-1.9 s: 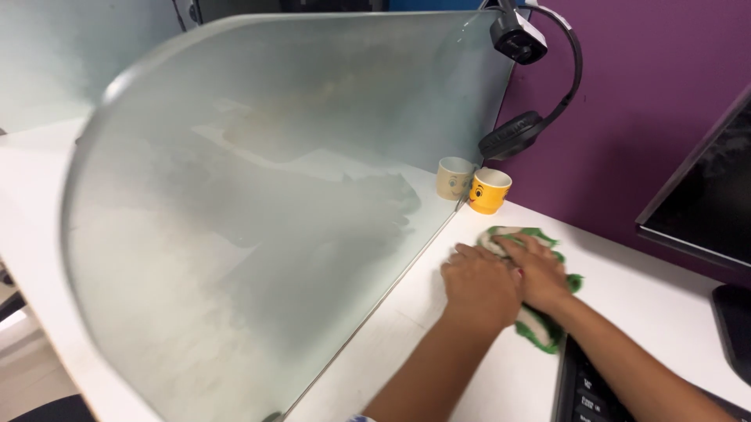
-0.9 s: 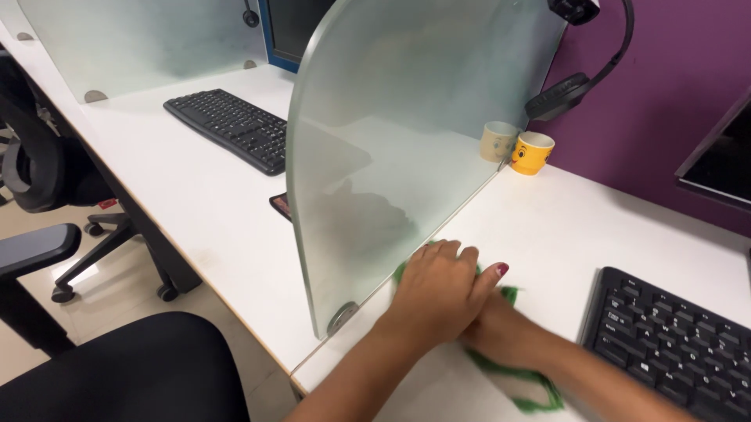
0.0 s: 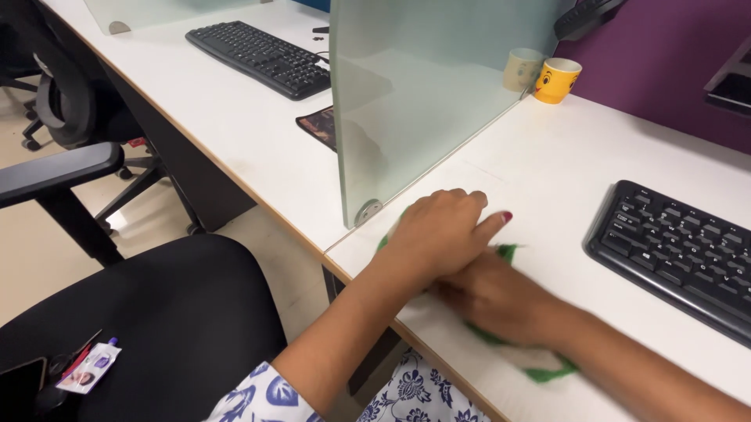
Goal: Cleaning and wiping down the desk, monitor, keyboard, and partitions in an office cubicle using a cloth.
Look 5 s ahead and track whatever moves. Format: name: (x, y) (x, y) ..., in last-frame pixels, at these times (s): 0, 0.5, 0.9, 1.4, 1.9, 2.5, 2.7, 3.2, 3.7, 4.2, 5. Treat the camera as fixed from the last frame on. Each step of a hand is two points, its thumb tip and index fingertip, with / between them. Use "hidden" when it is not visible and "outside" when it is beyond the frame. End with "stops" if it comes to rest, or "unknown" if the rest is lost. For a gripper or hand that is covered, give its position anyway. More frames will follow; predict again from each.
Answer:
green and white striped cloth: (493, 316) (514, 290) (528, 345) (523, 351) outside outside outside outside outside outside hidden
left hand: (504, 217)/(474, 223) (498, 216)/(492, 192) (544, 240)/(524, 247) (545, 255)/(513, 258) (636, 350)/(613, 284) (646, 337)/(633, 305) (703, 398)/(690, 355) outside outside outside outside
right hand: (431, 292)/(414, 286) (460, 252)/(460, 226) (515, 346)/(478, 337) (499, 348)/(449, 333) outside (687, 398)/(665, 341) outside outside outside outside unknown

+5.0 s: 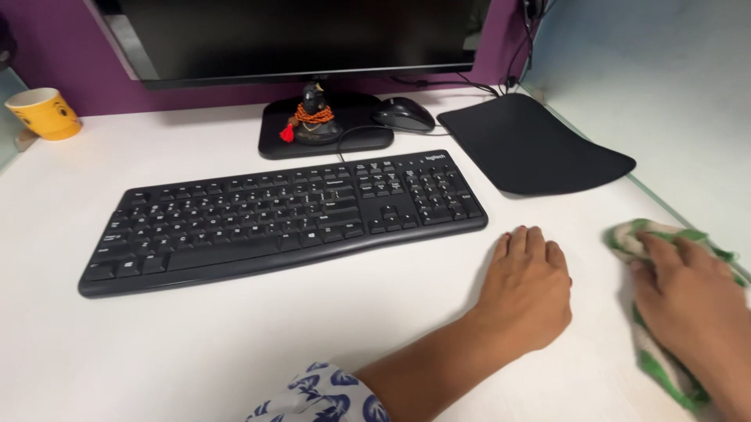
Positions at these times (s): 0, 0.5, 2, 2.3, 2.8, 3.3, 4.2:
green and white striped cloth: (669, 299) (686, 349) (491, 246) (467, 216) (457, 197) (368, 202) (327, 214)
left hand: (562, 284)/(544, 246) (581, 285)/(563, 279) (412, 242)/(377, 162) (419, 242)/(381, 164) (412, 240)/(372, 164) (317, 200)/(320, 195) (258, 183)/(255, 178)
right hand: (641, 268)/(654, 238) (642, 330)/(643, 285) (475, 197)/(477, 162) (441, 177)/(438, 154) (430, 161)/(434, 144) (335, 178)/(330, 155) (284, 182)/(277, 162)

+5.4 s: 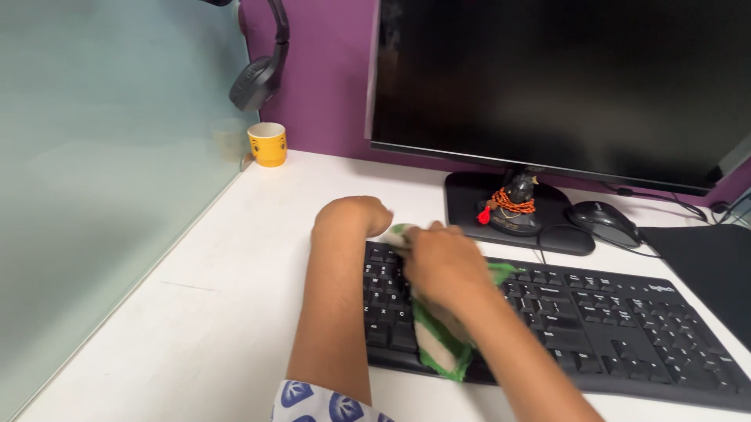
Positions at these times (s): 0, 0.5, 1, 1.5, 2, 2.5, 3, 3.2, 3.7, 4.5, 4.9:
green and white striped cloth: (441, 307) (467, 308) (552, 332) (665, 340) (697, 342) (733, 392) (709, 421) (590, 390) (569, 377) (379, 331) (355, 312)
left hand: (388, 214)/(371, 216) (428, 210)/(398, 218) (495, 267)/(491, 259) (602, 309)/(554, 283) (642, 409)/(582, 273) (645, 408)/(577, 269) (509, 391)/(445, 283) (460, 385)/(386, 280) (383, 320)/(346, 267) (312, 274)/(311, 256) (297, 267)/(283, 249)
right hand: (415, 263)/(420, 246) (423, 264)/(421, 242) (514, 275)/(504, 265) (635, 290)/(629, 263) (686, 294)/(681, 274) (706, 337)/(699, 298) (689, 401)/(691, 357) (586, 421)/(563, 337) (564, 407)/(541, 326) (344, 392)/(322, 358) (320, 277)/(319, 254)

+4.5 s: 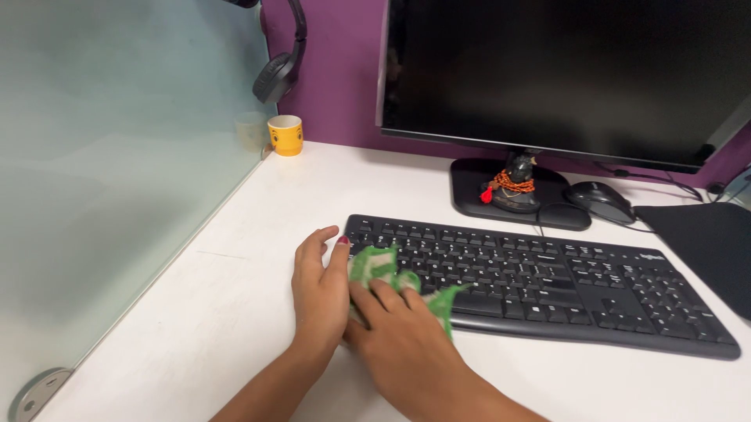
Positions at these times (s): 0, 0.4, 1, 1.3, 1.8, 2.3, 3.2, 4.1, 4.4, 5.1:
green and white striped cloth: (397, 291) (375, 279) (400, 289) (410, 277) (475, 280) (577, 299) (651, 310) (705, 335) (718, 359) (685, 330)
left hand: (339, 245)/(336, 232) (325, 240)/(312, 228) (364, 257)/(339, 229) (377, 265)/(343, 230) (435, 273)/(421, 230) (517, 256)/(500, 256) (589, 276)/(553, 257) (716, 332)/(633, 256) (690, 291)/(623, 254) (595, 252)/(562, 252)
right hand: (368, 340)/(349, 313) (345, 250)/(343, 231) (375, 265)/(352, 237) (388, 254)/(367, 222) (457, 246)/(432, 221) (561, 260)/(536, 230) (633, 276)/(619, 249) (727, 298)/(715, 271) (735, 316)/(725, 292) (672, 306)/(659, 265)

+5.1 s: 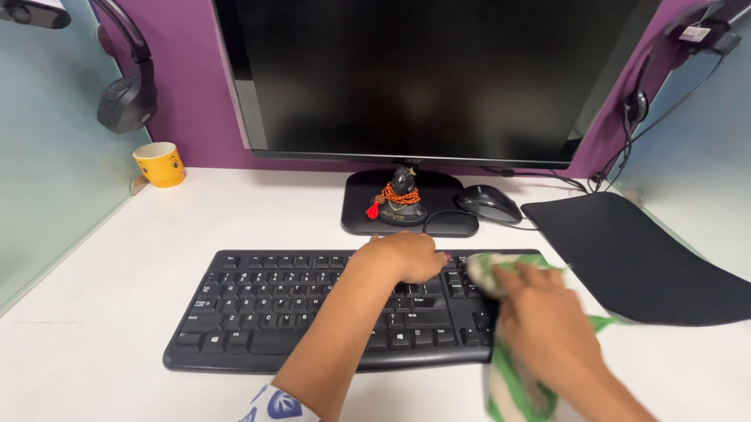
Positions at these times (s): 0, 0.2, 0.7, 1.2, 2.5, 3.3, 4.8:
green and white striped cloth: (522, 328) (467, 318) (463, 324) (396, 302) outside outside outside
left hand: (446, 258)/(425, 260) (458, 259)/(431, 264) (457, 255)/(440, 259) (339, 221)/(344, 224) outside outside outside
right hand: (509, 306)/(500, 264) (473, 337)/(448, 297) (466, 343)/(440, 299) (393, 278)/(371, 240) outside outside outside

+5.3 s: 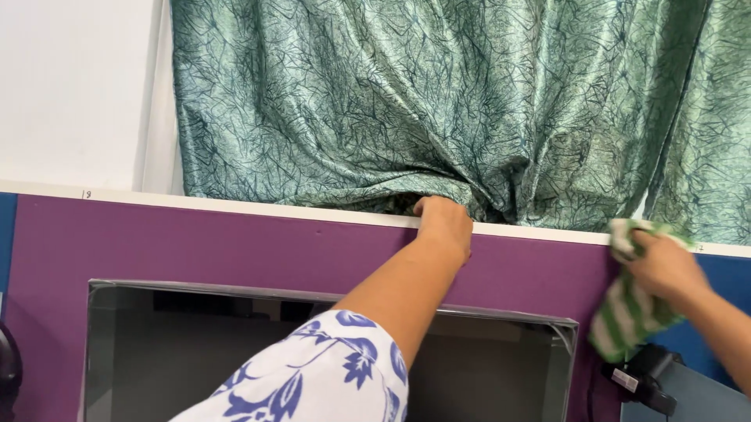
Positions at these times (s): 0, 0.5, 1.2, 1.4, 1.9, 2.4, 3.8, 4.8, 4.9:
green and white striped cloth: (636, 287) (547, 273) (404, 250) (436, 256) (295, 242) (247, 235) (160, 255) outside outside
left hand: (462, 251)/(450, 231) (430, 247)/(401, 230) (323, 222)/(317, 207) (281, 214)/(272, 201) (189, 227)/(195, 188) (160, 222)/(187, 188) (8, 240)/(35, 200) outside outside
right hand: (626, 262)/(631, 230) (541, 255)/(519, 223) (397, 239)/(377, 206) (419, 251)/(406, 210) (282, 238)/(276, 197) (238, 231)/(242, 202) (137, 218)/(150, 201) outside outside

